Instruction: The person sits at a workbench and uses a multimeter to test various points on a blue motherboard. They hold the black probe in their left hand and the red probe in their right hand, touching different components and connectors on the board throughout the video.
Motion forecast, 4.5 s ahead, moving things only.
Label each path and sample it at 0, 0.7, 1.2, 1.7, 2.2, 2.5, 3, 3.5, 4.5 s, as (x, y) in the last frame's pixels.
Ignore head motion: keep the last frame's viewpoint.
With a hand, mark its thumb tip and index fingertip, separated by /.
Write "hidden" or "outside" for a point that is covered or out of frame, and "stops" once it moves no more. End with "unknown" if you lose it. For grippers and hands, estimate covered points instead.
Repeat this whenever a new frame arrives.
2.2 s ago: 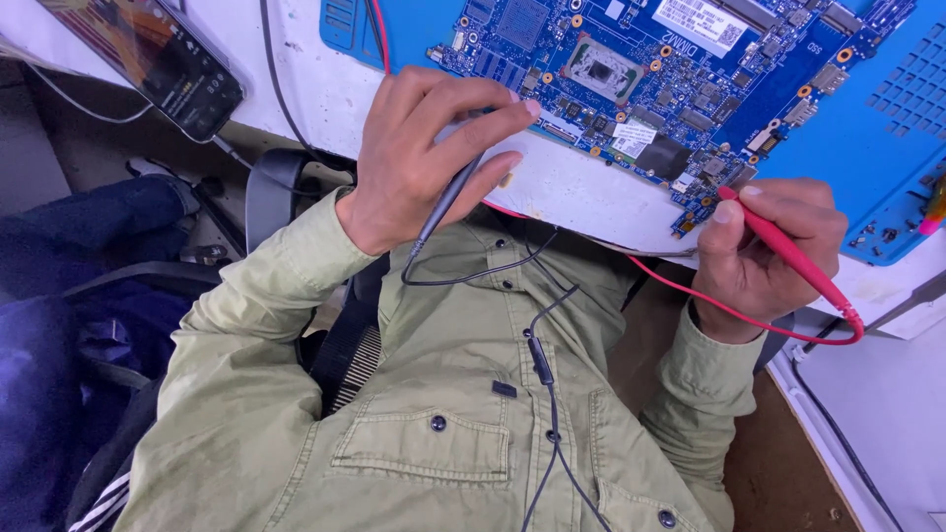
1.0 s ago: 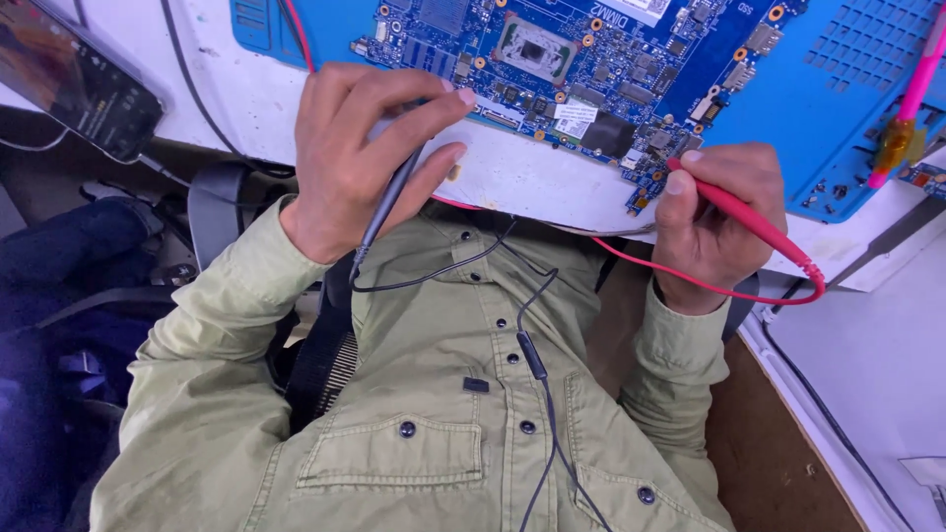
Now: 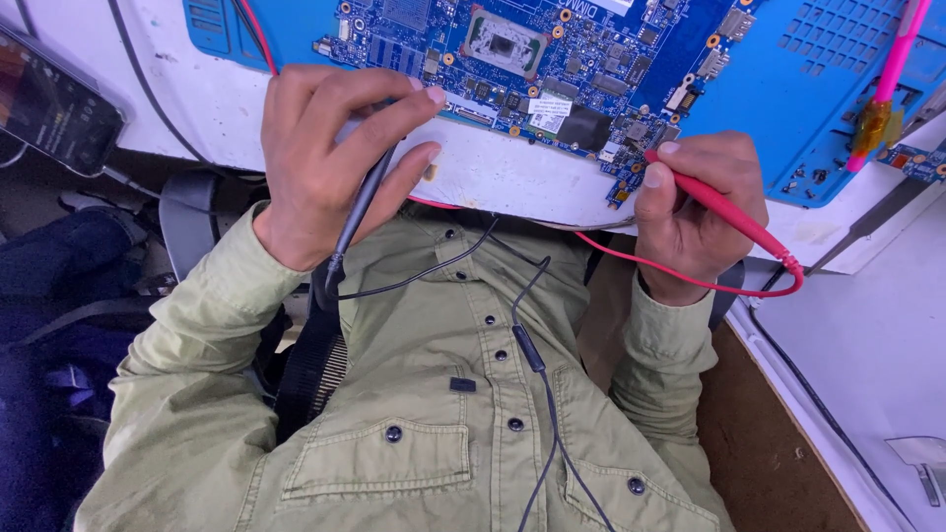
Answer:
red multimeter probe: (715, 204) (663, 241) (620, 240) (610, 233) (616, 237) (611, 238) (597, 232) (594, 234) (602, 237)
left hand: (438, 143)/(434, 97) (438, 143)/(434, 98) (438, 145)/(434, 98) (436, 144)/(432, 98) (424, 154)/(428, 102) (427, 156)/(428, 104) (439, 146)/(435, 100) (441, 147)/(437, 101) (415, 161)/(423, 108)
right hand: (656, 166)/(669, 160) (629, 182)/(662, 181) (597, 180)/(634, 191) (593, 178)/(627, 192) (602, 173)/(636, 189) (599, 178)/(631, 193) (587, 179)/(625, 195) (588, 178)/(623, 198) (596, 173)/(635, 188)

